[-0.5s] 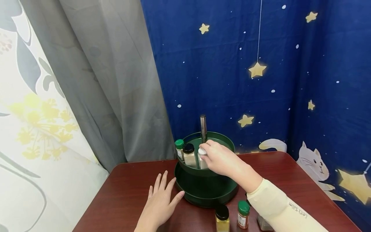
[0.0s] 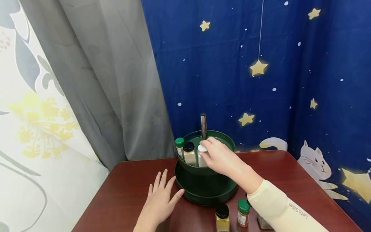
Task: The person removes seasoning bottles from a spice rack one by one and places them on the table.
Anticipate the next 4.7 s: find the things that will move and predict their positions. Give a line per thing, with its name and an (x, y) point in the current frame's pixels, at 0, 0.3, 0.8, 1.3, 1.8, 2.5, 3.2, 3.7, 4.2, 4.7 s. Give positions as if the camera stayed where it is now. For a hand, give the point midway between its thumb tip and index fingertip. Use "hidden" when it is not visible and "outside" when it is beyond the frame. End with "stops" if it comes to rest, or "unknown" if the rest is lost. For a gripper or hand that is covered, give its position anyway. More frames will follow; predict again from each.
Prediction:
square spice bottle with white cap: (202, 157) (203, 154) (202, 152) (198, 172) (195, 189) (192, 202) (194, 204) (197, 206) (197, 210) (197, 215)
right hand: (197, 151) (197, 144) (197, 142) (190, 160) (186, 178) (184, 193) (184, 196) (187, 197) (186, 202) (188, 207)

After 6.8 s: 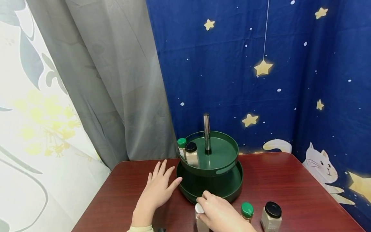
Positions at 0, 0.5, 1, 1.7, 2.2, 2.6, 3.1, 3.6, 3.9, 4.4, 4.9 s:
right hand: (194, 213) (194, 214) (195, 213) (194, 210) (193, 206) (193, 203) (196, 191) (199, 168) (191, 154) (185, 146) (181, 146)

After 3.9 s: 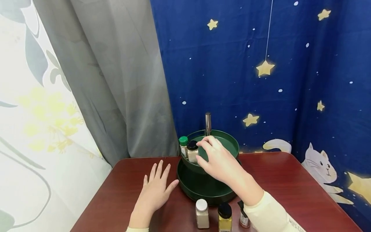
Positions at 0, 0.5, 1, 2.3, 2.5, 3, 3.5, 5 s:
black-capped bottle of pale seasoning: (192, 152) (192, 153) (191, 152) (186, 156) (184, 165) (176, 199) (177, 213) (176, 220)
right hand: (193, 153) (187, 145) (183, 145) (179, 145) (174, 155) (166, 190) (167, 207) (169, 219)

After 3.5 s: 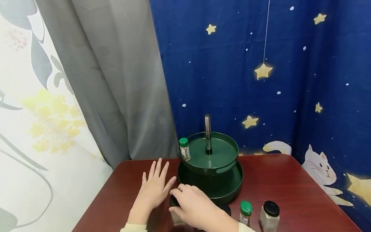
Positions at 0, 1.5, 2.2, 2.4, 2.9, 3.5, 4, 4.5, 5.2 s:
black-capped bottle of pale seasoning: (176, 211) (175, 218) (177, 217) stops
small green-capped spice bottle: (184, 149) (184, 149) (184, 149) (184, 149) (184, 149) (184, 149) (184, 149) (179, 149) (177, 147)
right hand: (166, 205) (169, 217) (171, 216) (172, 216) (177, 202) (184, 146) (175, 142) (178, 145) (176, 141)

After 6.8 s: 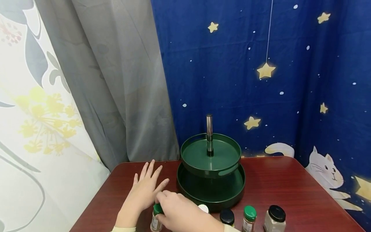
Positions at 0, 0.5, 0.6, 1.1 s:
small green-capped spice bottle: (157, 218) (151, 224) (151, 225) hidden
right hand: (153, 215) (147, 226) (147, 226) unknown

